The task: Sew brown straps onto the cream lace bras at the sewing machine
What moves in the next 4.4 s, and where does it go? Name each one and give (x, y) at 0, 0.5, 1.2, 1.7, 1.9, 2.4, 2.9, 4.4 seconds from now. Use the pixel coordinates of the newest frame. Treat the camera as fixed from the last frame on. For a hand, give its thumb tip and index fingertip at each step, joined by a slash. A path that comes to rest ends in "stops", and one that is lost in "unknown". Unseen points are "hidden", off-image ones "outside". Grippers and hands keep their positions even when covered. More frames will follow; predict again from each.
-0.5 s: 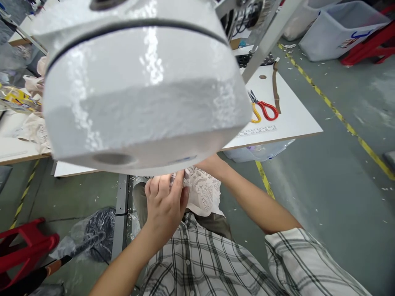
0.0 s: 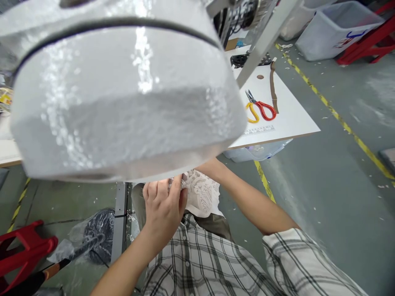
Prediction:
cream lace bra: (190, 193) (193, 192) (192, 192) (192, 194) (195, 198) (196, 231) stops
left hand: (183, 189)/(181, 170) (183, 190)/(181, 172) (172, 189)/(165, 175) (163, 178)/(161, 171) (165, 177)/(163, 176) (154, 225)/(151, 218) (151, 233)/(149, 226) outside

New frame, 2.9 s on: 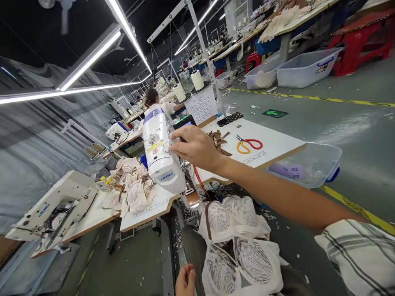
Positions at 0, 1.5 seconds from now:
left hand: (195, 266)/(195, 267) (219, 260)/(222, 242)
right hand: (173, 148)/(172, 151) (183, 189)/(189, 194)

